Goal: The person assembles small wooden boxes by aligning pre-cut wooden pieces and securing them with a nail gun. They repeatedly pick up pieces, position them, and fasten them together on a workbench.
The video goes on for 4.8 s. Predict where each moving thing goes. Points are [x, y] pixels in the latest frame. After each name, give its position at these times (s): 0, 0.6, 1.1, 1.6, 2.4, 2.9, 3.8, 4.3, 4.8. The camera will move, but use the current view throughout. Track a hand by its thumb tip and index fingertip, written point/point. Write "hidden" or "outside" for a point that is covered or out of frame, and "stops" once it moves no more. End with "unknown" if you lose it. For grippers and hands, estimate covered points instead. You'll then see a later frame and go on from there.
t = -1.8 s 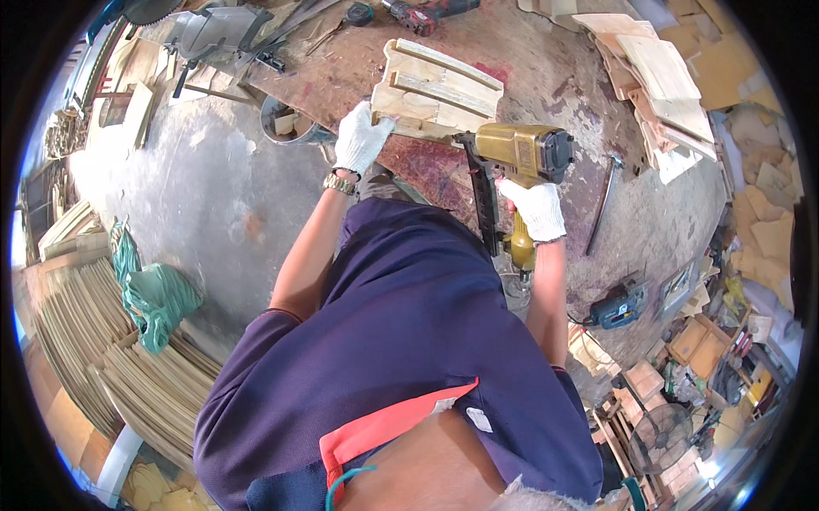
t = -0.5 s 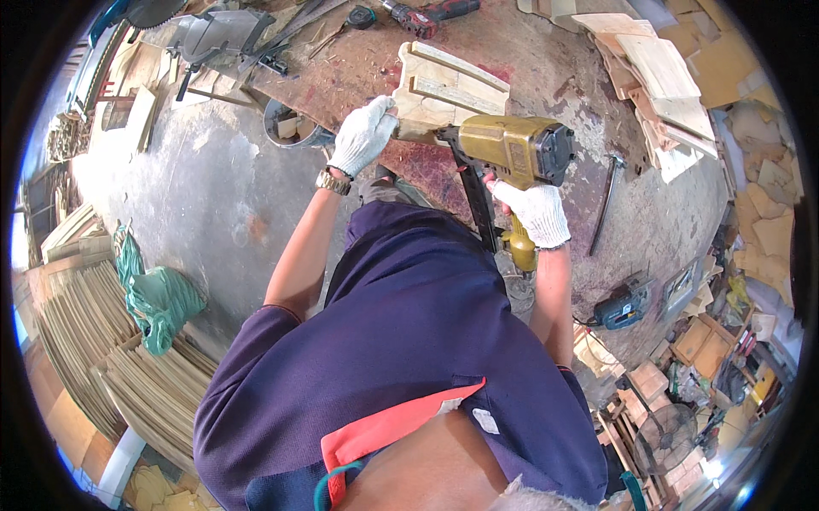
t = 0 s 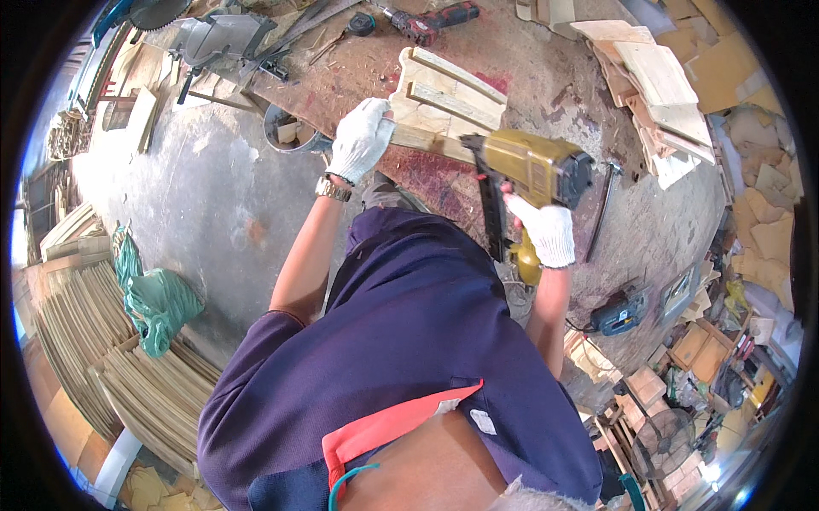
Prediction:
notched plywood panel with strips and a dark knot: [445, 105] [411, 117] [437, 120] [472, 123] stops
yellow-green nail gun: [525, 192] [561, 218] stops
metal claw hammer: [601, 208] [601, 208] [616, 198] [496, 157] [521, 181] [507, 182] [515, 177] [493, 188] [515, 176]
left hand: [388, 117]/[386, 112] [444, 130]/[430, 122] [376, 134]/[367, 137] [474, 119]/[470, 93] [472, 126]/[471, 99] [472, 126]/[472, 101] [469, 123]/[469, 100] stops
right hand: [509, 197]/[511, 190] [566, 219]/[580, 217] [609, 221]/[611, 227] [498, 189]/[501, 191] [507, 211]/[504, 215] [501, 204]/[499, 218] [507, 200]/[508, 213] [492, 218]/[491, 221] [500, 210]/[498, 216]

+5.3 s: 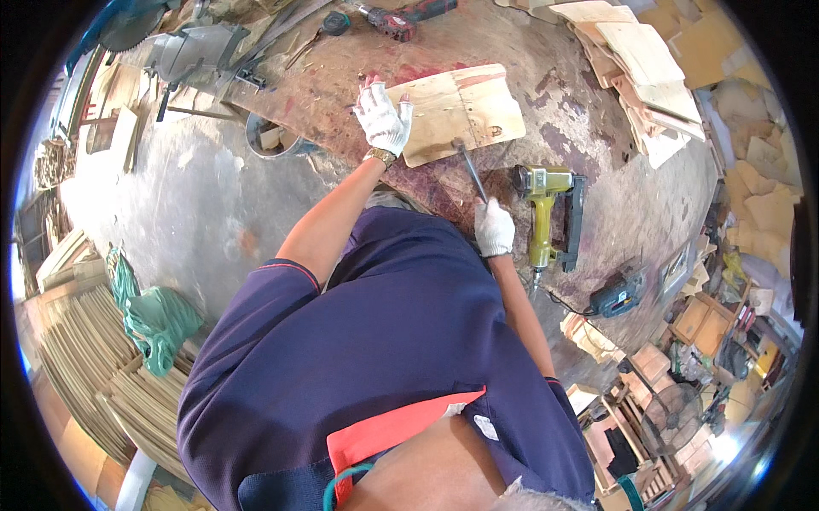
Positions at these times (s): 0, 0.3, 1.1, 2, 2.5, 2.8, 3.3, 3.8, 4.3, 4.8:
metal claw hammer: [471, 172] [472, 160] [474, 164] [451, 154] [442, 113] [462, 127] [460, 131] [479, 102] [488, 134] [519, 107]
right hand: [479, 201]/[487, 207] [481, 194]/[486, 201] [477, 200]/[482, 206] [462, 181]/[471, 190] [462, 142]/[478, 143] [479, 147]/[492, 157] [473, 155]/[489, 166] [495, 144]/[508, 146] [486, 164]/[494, 168] [509, 143]/[514, 151]

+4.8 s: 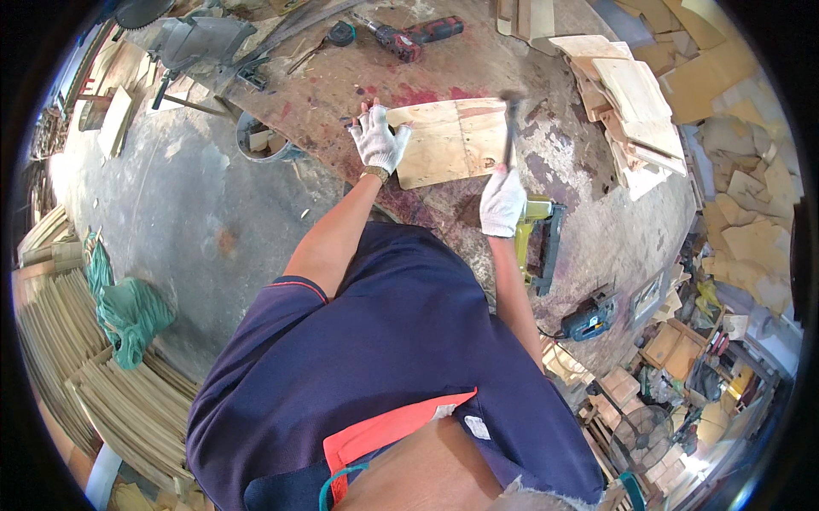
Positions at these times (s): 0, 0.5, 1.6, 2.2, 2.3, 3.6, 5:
metal claw hammer: [508, 135] [468, 160] [510, 149] [514, 154] [516, 153] [491, 128] [472, 119]
right hand: [495, 170]/[499, 177] [468, 185]/[474, 191] [503, 172]/[502, 184] [492, 180]/[497, 190] [492, 181]/[497, 192] [487, 148]/[483, 158] [462, 147]/[460, 160]

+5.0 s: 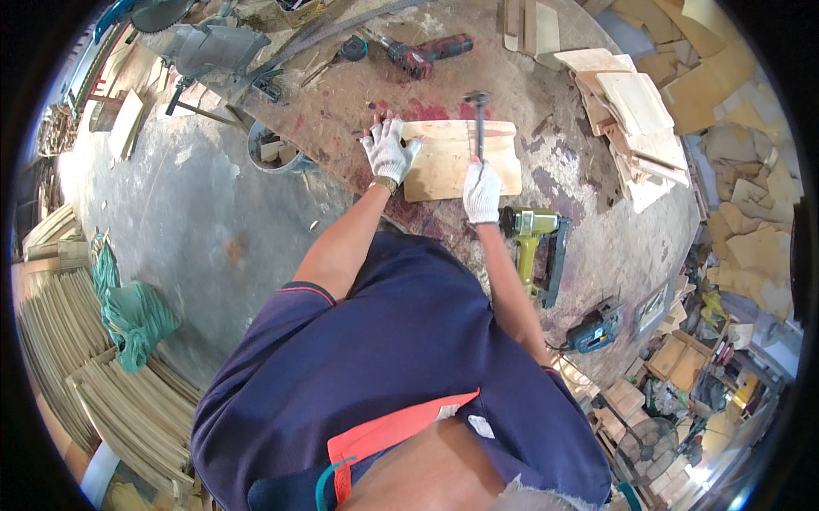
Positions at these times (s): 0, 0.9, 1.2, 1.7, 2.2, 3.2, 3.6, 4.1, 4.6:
notched plywood panel with strips and a dark knot: [458, 160] [458, 160] [458, 160] [458, 160] [458, 160] [466, 149] [548, 172] [551, 156] [525, 155]
metal claw hammer: [480, 134] [475, 134] [465, 136] [447, 150] [583, 216] [595, 234] stops
gray ribbed tray with cardboard template: [653, 308] [653, 308] [653, 308] [653, 308] [653, 308] [653, 308] [653, 308] [653, 309] [659, 283]
left hand: [419, 138]/[397, 117] [421, 138]/[400, 119] [420, 140]/[400, 119] [406, 136]/[398, 117] [400, 132]/[387, 120] [417, 103]/[403, 95] [514, 122]/[513, 87] [515, 116]/[506, 78] [508, 121]/[494, 86]
right hand: [470, 162]/[469, 174] [468, 166]/[468, 180] [459, 164]/[460, 177] [451, 170]/[460, 183] [563, 229]/[578, 228] [586, 275]/[602, 281] [633, 294]/[639, 302] [627, 303]/[627, 311] [642, 295]/[638, 299]

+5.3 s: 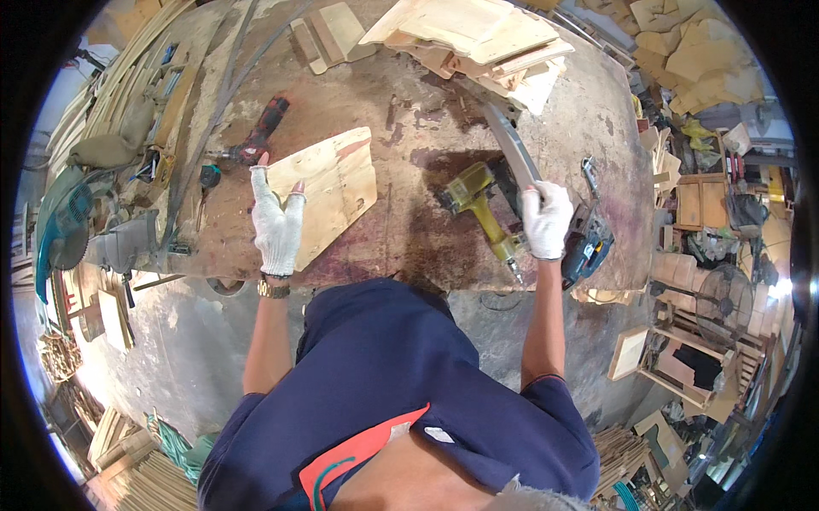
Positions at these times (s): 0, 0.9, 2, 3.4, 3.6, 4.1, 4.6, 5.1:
notched plywood panel with strips and a dark knot: [320, 192] [196, 262] [344, 219] stops
gray ribbed tray with cardboard template: [509, 143] [342, 220] stops
left hand: [296, 184]/[265, 157] [167, 305]/[146, 302] [289, 204]/[280, 203] [291, 243]/[290, 229] [285, 239]/[288, 231] [267, 231]/[286, 229] [285, 232]/[284, 227] [282, 232]/[290, 229]
right hand: [532, 188]/[536, 188] [423, 225]/[428, 218] [413, 234]/[415, 230] [404, 226]/[409, 205] [402, 225]/[409, 202] [409, 223]/[414, 198] [425, 228]/[422, 209] [423, 232]/[423, 210]

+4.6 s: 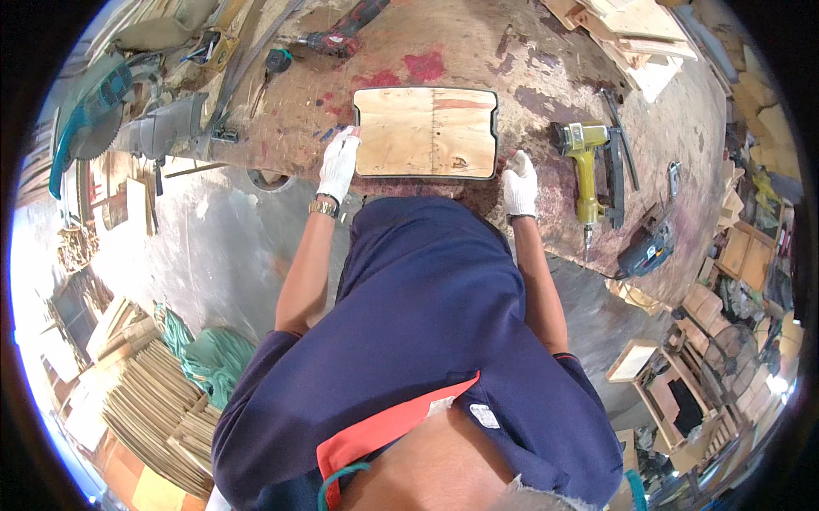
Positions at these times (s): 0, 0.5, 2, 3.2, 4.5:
notched plywood panel with strips and a dark knot: [425, 132] [425, 132] [303, 131] stops
gray ribbed tray with cardboard template: [425, 135] [425, 135] [462, 126] [463, 117] [463, 117]
pale notched plywood panel: [627, 13] [627, 13] [627, 13] [480, 126] [466, 128]
left hand: [355, 133]/[354, 128] [352, 133]/[360, 131] [301, 188]/[297, 151] [379, 102]/[403, 110] [395, 150]/[389, 142]
right hand: [506, 168]/[509, 149] [503, 172]/[508, 150] [473, 170]/[488, 161] [564, 141]/[557, 132] [540, 94]/[542, 97]

